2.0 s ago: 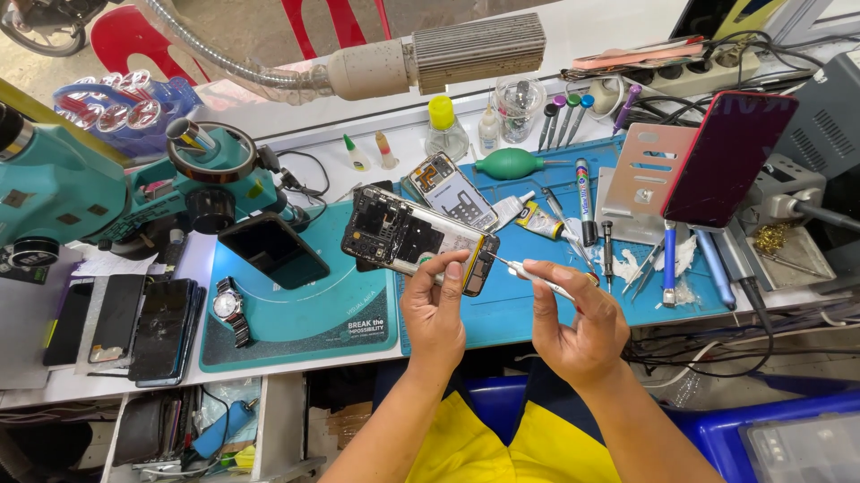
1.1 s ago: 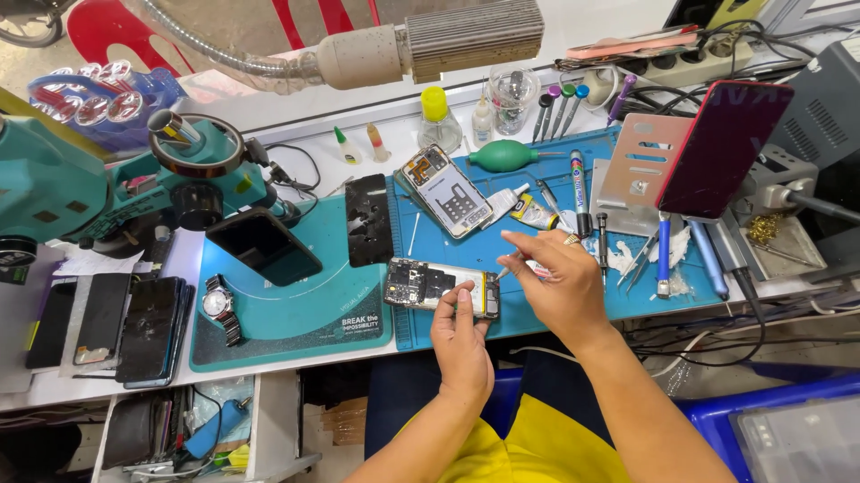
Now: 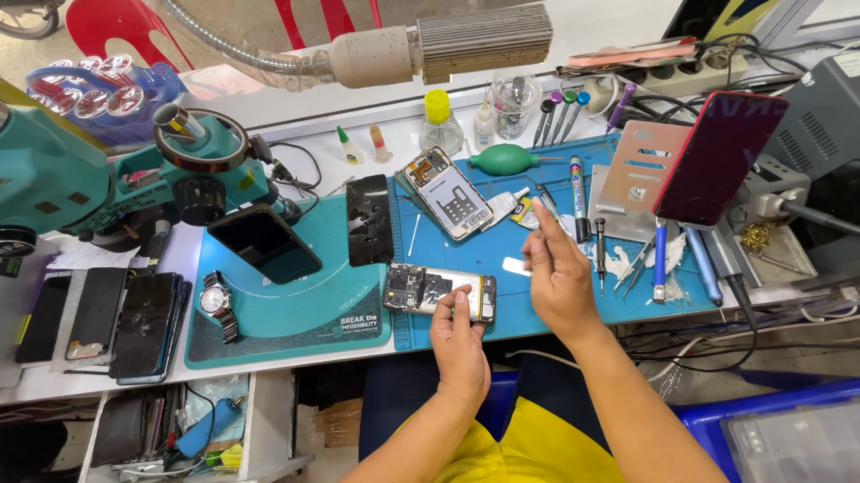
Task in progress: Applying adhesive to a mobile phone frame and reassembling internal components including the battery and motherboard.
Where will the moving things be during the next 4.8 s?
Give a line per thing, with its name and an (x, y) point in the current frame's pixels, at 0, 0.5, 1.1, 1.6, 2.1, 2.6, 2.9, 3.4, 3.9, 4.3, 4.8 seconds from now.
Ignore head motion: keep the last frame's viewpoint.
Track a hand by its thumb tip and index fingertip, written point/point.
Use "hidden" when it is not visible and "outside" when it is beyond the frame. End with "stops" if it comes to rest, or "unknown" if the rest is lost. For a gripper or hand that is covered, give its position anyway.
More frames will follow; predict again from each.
opened smartphone with exposed battery: (439, 293) (440, 293) (442, 294) (446, 293) (445, 293) (464, 287) stops
silver precision screwdriver with red cap: (535, 243) (527, 257) (492, 265) (513, 244) (516, 262) (524, 271) (521, 275) (559, 268) (546, 287) (547, 285) (559, 281)
left hand: (459, 297)/(470, 293) (460, 296)/(471, 289) (458, 298)/(468, 291) (460, 298)/(469, 293) (459, 297)/(466, 292) (473, 287)/(482, 283) (468, 326)/(475, 320) (465, 281)/(486, 281) (466, 275)/(487, 272) (470, 272)/(490, 268) (480, 273)/(498, 267)
right hand: (531, 247)/(528, 210) (520, 263)/(513, 241) (488, 259)/(489, 261) (516, 243)/(504, 243) (501, 267)/(495, 252) (508, 313)/(499, 265) (515, 308)/(500, 263) (564, 251)/(559, 235) (555, 285)/(569, 279) (560, 284)/(574, 279) (572, 276)/(589, 275)

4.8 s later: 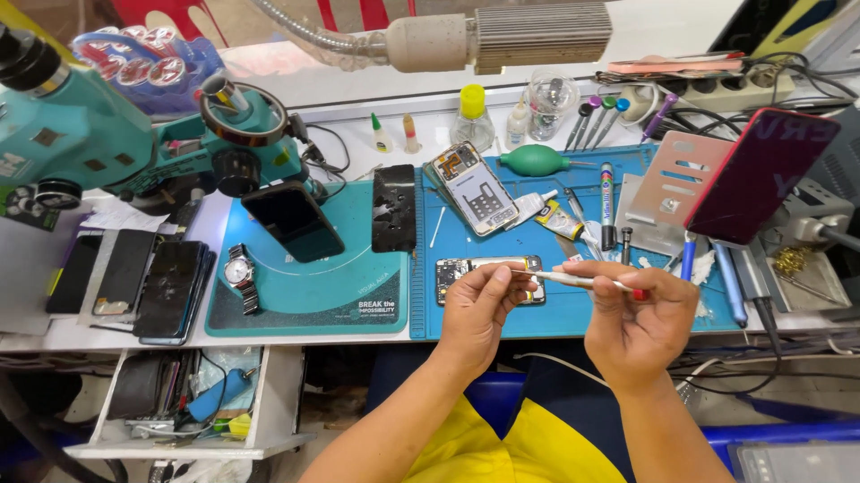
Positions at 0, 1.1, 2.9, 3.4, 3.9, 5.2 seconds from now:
silver precision screwdriver with red cap: (589, 283) (594, 272) (563, 246) (553, 239) (556, 236) (555, 247)
left hand: (505, 270)/(523, 266) (125, 257)/(116, 251) unknown
right hand: (603, 279)/(621, 281) (606, 267)/(628, 261) (555, 241)/(563, 236) (547, 232)/(545, 197) (555, 231)/(547, 203) (553, 238)/(547, 206)

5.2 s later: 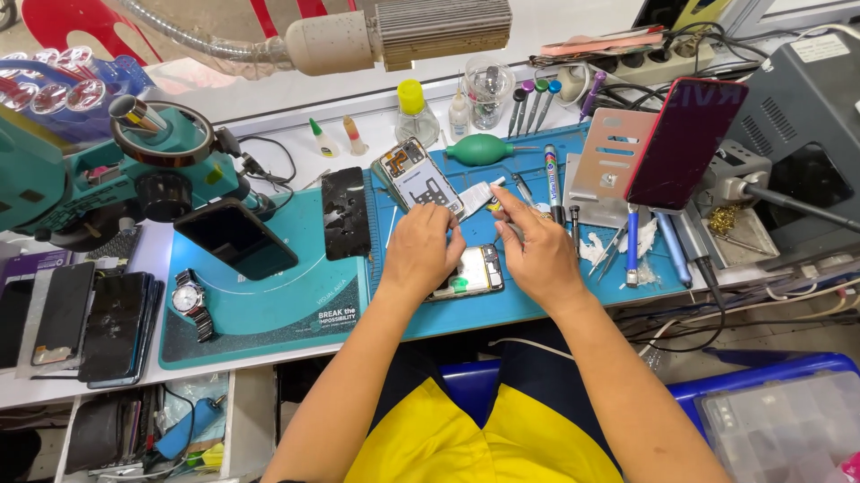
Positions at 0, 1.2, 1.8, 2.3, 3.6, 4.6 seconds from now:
left hand: (456, 232)/(450, 230) (460, 250)/(468, 255) (463, 249)/(472, 253) (466, 251)/(473, 254) (462, 247)/(469, 226) (466, 233)/(469, 229)
right hand: (501, 224)/(490, 194) (506, 232)/(537, 185) (511, 231)/(545, 195) (509, 231)/(541, 199) (499, 250)/(488, 221) (507, 236)/(497, 208)

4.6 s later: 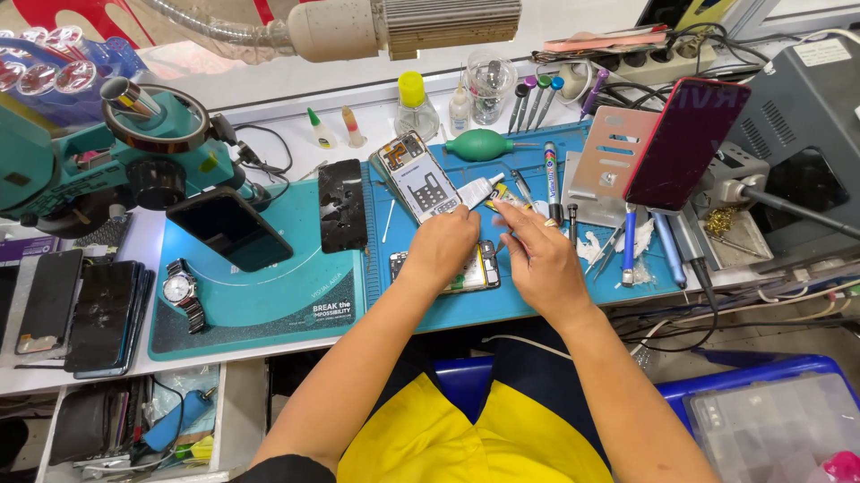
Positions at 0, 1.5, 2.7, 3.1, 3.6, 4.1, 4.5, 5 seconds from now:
silver precision screwdriver with red cap: (507, 241) (512, 248) (514, 264) (509, 265) (493, 278) stops
left hand: (462, 230)/(465, 226) (445, 252)/(462, 262) (476, 284)/(476, 271) (478, 286)/(476, 281) (484, 291)/(478, 291) (483, 293)/(475, 289) (480, 291)/(472, 291) (446, 258)/(447, 249)
right hand: (503, 234)/(495, 205) (510, 253)/(542, 210) (502, 273)/(507, 236) (500, 274)/(503, 237) (483, 285)/(476, 263) (483, 285)/(477, 261) (494, 284)/(483, 253) (486, 292)/(477, 254)

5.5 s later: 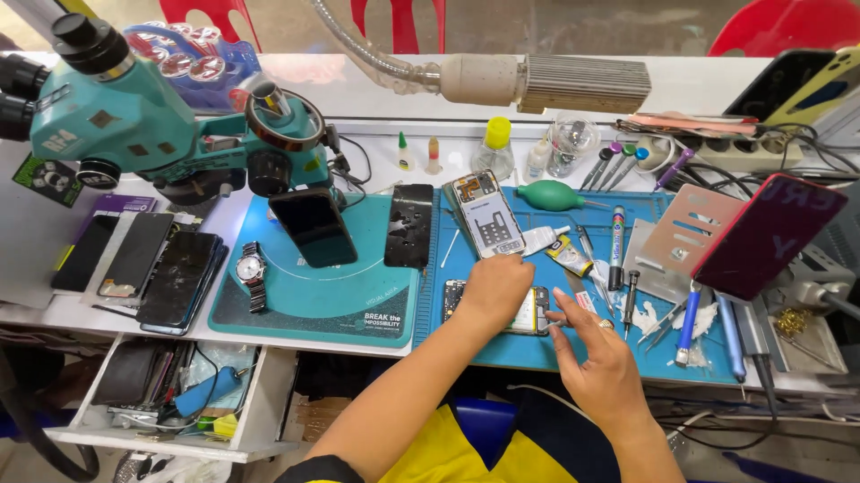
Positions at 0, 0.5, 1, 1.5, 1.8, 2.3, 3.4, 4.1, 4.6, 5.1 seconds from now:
silver precision screwdriver with red cap: (559, 322) (558, 322) (557, 325) (557, 323) (565, 323) (590, 320) (609, 315) (603, 323) (593, 326) (577, 321)
left hand: (511, 285)/(515, 286) (520, 280)/(524, 291) (518, 274)/(523, 275) (522, 269)/(526, 268) (518, 264)/(514, 278) (506, 286)/(520, 299) (538, 301)/(541, 313) (538, 299)/(543, 284) (537, 304)/(541, 291) (524, 277)/(530, 273)
right hand: (554, 335)/(554, 293) (548, 333)/(548, 295) (548, 334)/(548, 297) (549, 334)/(550, 297) (558, 329)/(556, 291) (591, 321)/(602, 290) (616, 315)/(632, 300) (598, 320)/(620, 292) (582, 326)/(596, 294) (572, 323)/(567, 293)

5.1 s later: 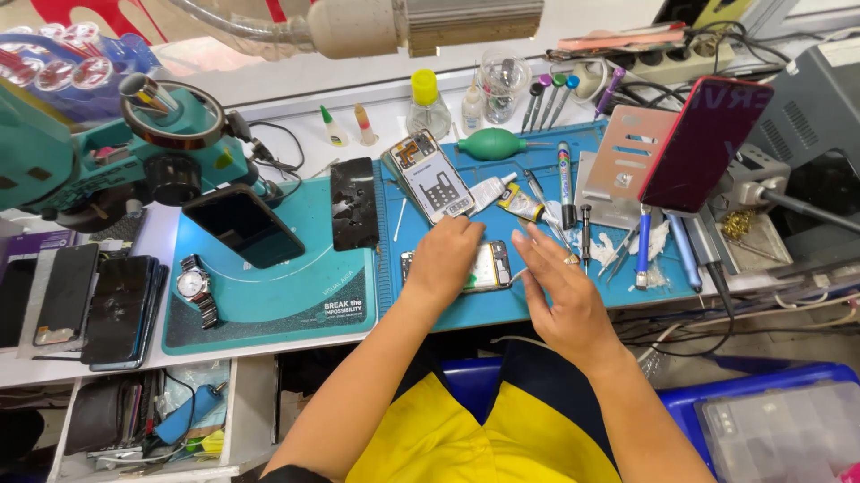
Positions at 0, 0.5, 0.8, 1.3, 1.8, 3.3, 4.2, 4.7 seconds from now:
silver precision screwdriver with red cap: (524, 270) (514, 278) (518, 277) (523, 273) hidden (568, 246) (577, 249) (547, 231)
left hand: (474, 235)/(479, 229) (481, 232)/(484, 234) (484, 237)/(482, 245) (488, 254)/(490, 259) (485, 244)/(494, 254) (495, 240)/(503, 254) (483, 293)/(476, 240) (483, 294)/(474, 237)

